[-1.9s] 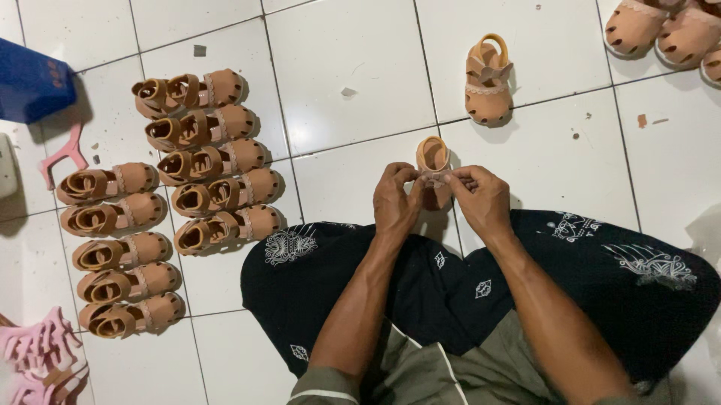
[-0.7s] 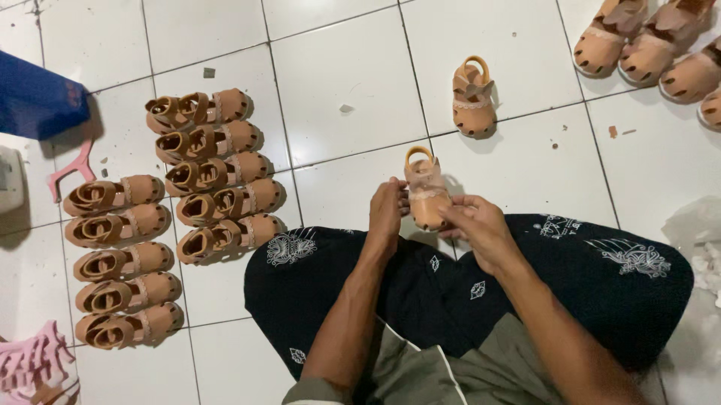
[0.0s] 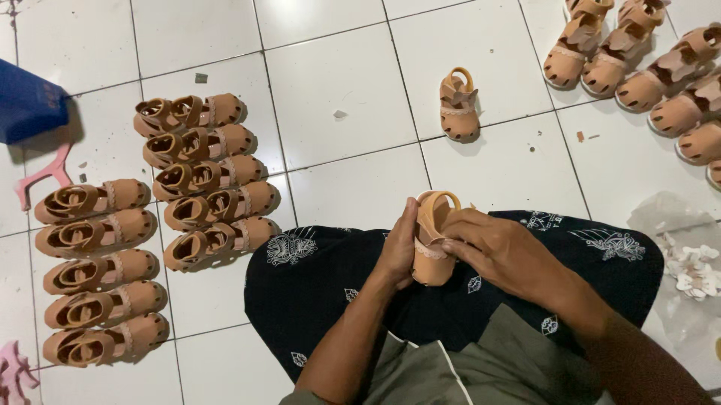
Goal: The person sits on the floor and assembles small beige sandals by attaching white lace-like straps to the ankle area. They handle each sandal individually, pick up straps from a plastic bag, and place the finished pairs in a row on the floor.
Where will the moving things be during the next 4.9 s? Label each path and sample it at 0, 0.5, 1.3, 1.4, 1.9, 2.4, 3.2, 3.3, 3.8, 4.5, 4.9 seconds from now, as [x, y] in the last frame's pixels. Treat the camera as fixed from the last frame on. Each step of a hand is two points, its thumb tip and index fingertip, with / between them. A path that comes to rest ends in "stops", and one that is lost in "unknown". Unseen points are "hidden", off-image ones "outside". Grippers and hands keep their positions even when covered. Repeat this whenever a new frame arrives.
small beige sandal: [434, 242] [441, 247] [439, 220] [439, 219] [435, 234] [438, 235] [438, 229] [436, 227] [427, 209] [410, 167] [417, 172]
small beige sandal: [458, 107] [458, 107] [458, 107] [458, 107] [458, 107] [458, 107] [458, 107] [458, 107] [458, 107] [462, 98] [479, 152]
small bow-shaped strap piece: [434, 235] [442, 240] [460, 231] [459, 229] [441, 227] [440, 227] [440, 218] [438, 213] [427, 195] hidden hidden
left hand: [409, 200]/[441, 199] [420, 203]/[452, 205] [412, 204]/[429, 193] [413, 208]/[424, 194] [406, 198]/[439, 201] [408, 200]/[434, 194] [408, 197]/[445, 202] [405, 195]/[448, 204] [398, 178]/[436, 185] [424, 198]/[396, 183] [403, 193]/[400, 169]
right hand: [444, 250]/[440, 235] [463, 251]/[455, 238] [452, 246]/[475, 199] [446, 240]/[476, 192] [466, 234]/[473, 206] [457, 232]/[460, 228] [467, 224]/[478, 199] [476, 224]/[479, 206] [465, 230]/[458, 225] [439, 130]/[481, 101] [485, 172]/[485, 143]

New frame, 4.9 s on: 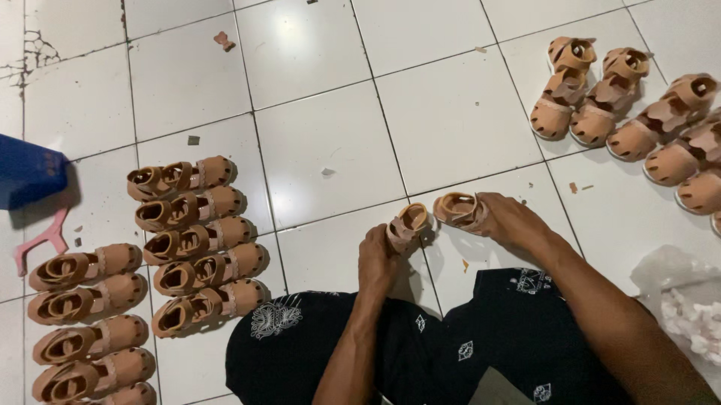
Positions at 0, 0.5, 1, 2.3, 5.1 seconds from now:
small beige sandal: [406, 228] [404, 256] [406, 250] [519, 60] hidden
small beige sandal: [464, 213] [439, 254] [435, 260] [520, 100] hidden
left hand: [392, 250]/[388, 226] [382, 264]/[392, 240] [392, 244]/[391, 225] [417, 283]/[395, 213] outside
right hand: [473, 229]/[473, 198] [469, 255]/[449, 228] [439, 278]/[429, 237] [507, 92]/[530, 66] unknown

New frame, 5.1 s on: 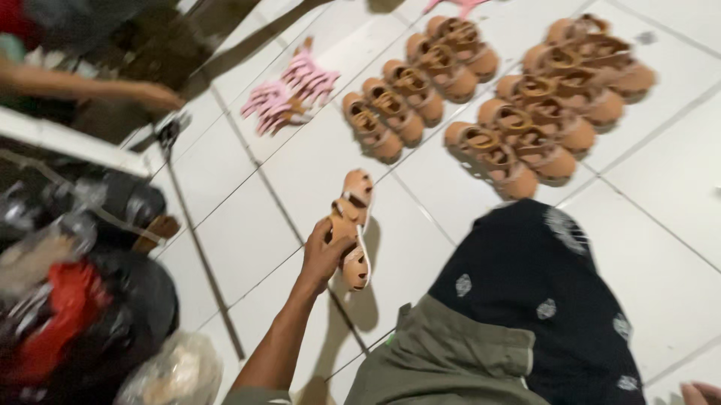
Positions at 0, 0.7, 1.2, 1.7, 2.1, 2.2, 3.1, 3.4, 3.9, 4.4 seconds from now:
small beige sandal: [355, 200] outside outside outside outside outside stops
small beige sandal: [354, 259] outside [655, 326] [674, 276] [674, 275] [672, 274] [660, 263] [654, 260] [655, 259] [673, 270]
left hand: [352, 240]/[345, 229] [705, 334]/outside [626, 331]/[660, 299] [632, 300]/[676, 262] [643, 316]/[682, 271] [641, 314]/[682, 270] [627, 305]/[675, 257] [623, 301]/[667, 252] [622, 301]/[664, 255] [636, 308]/[676, 270]

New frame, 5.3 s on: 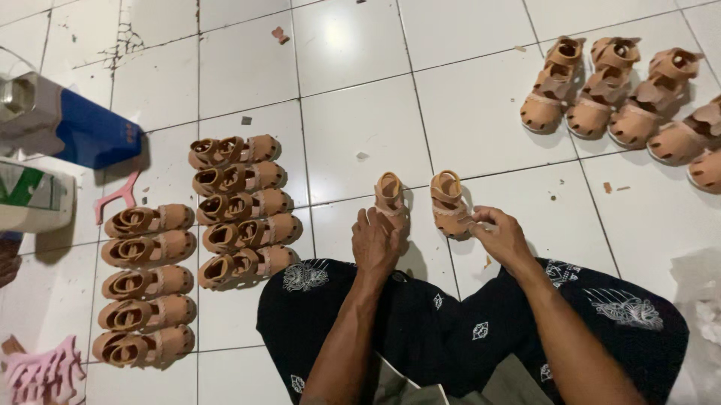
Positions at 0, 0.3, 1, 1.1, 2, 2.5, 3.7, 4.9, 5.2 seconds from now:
small beige sandal: [449, 205] [449, 205] [443, 221] [442, 221] [444, 223] [443, 223] [442, 223] [433, 243] [436, 248]
small bow-shaped strap piece: [466, 219] [457, 228] [456, 231] [455, 233] [448, 228] [446, 227] [445, 234] [434, 241] [441, 245]
left hand: [398, 233]/[375, 209] [418, 231]/[411, 208] [430, 247]/[431, 234] [433, 242]/[432, 233] [436, 226]/[431, 225] [437, 225]/[429, 220] [427, 219]/[426, 223] [401, 208]/[440, 207] [407, 211]/[446, 215]
right hand: [472, 225]/[473, 220] [456, 235]/[457, 234] [470, 234]/[473, 220] [466, 237]/[468, 221] [455, 227]/[461, 228] [456, 227]/[461, 228] [446, 243]/[459, 239] [425, 254]/[424, 240] [442, 261]/[438, 247]

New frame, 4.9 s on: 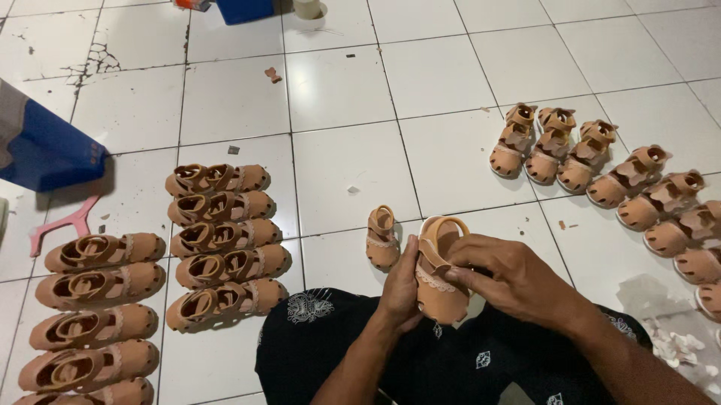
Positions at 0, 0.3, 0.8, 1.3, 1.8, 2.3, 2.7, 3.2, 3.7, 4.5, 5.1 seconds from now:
small beige sandal: [442, 272] [443, 277] [444, 274] [447, 277] [429, 196] stops
small beige sandal: [382, 237] [382, 237] [382, 237] [382, 237] [384, 240] [391, 251] [389, 251] [388, 252] [393, 252] [401, 252] [416, 246]
small bow-shaped strap piece: [444, 270] [449, 274] [447, 271] [454, 269] [429, 189] stops
small bow-shaped strap piece: hidden hidden hidden hidden hidden hidden hidden hidden [703, 388] [704, 380] [690, 339]
left hand: [411, 238]/[446, 239] [415, 242]/[450, 246] [413, 246]/[442, 245] [415, 248]/[436, 250] [398, 276]/[374, 231] [398, 281]/[393, 246] [386, 279]/[393, 261] [389, 284]/[385, 261] [394, 285]/[388, 258] [403, 284]/[395, 259] [417, 278]/[415, 258]
right hand: [451, 278]/[446, 266] [465, 286]/[457, 273] [460, 280]/[454, 269] [456, 293]/[460, 267] [449, 277]/[451, 262] [693, 364]/[699, 360] outside/[716, 397] [698, 378]/outside [708, 385]/[718, 388] [709, 394]/[706, 374] [708, 337]/[712, 325]

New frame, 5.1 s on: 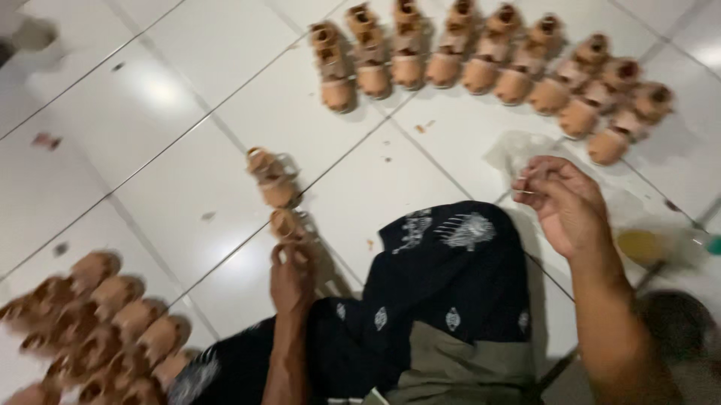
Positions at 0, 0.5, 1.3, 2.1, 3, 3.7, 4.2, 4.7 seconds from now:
small beige sandal: [291, 232] [291, 231] [293, 234] [293, 231] [302, 233] [213, 307] [291, 368] [305, 374]
small bow-shaped strap piece: [526, 189] [331, 226] [304, 236] [302, 233] [300, 223] [271, 274] [317, 346] [336, 351]
left hand: [309, 259]/[298, 242] [317, 261]/[292, 234] [296, 241]/[292, 243] [292, 239]/[289, 240] [273, 240]/[288, 241] [195, 230]/[265, 200] [235, 285]/[310, 253] [241, 309]/[309, 270]
right hand: [537, 180]/[537, 166] [337, 223]/[335, 213] [310, 231]/[315, 228] [311, 227]/[317, 222] [315, 243]/[326, 233] [270, 313]/[224, 251] [327, 380]/[319, 352] [355, 401]/[314, 373]

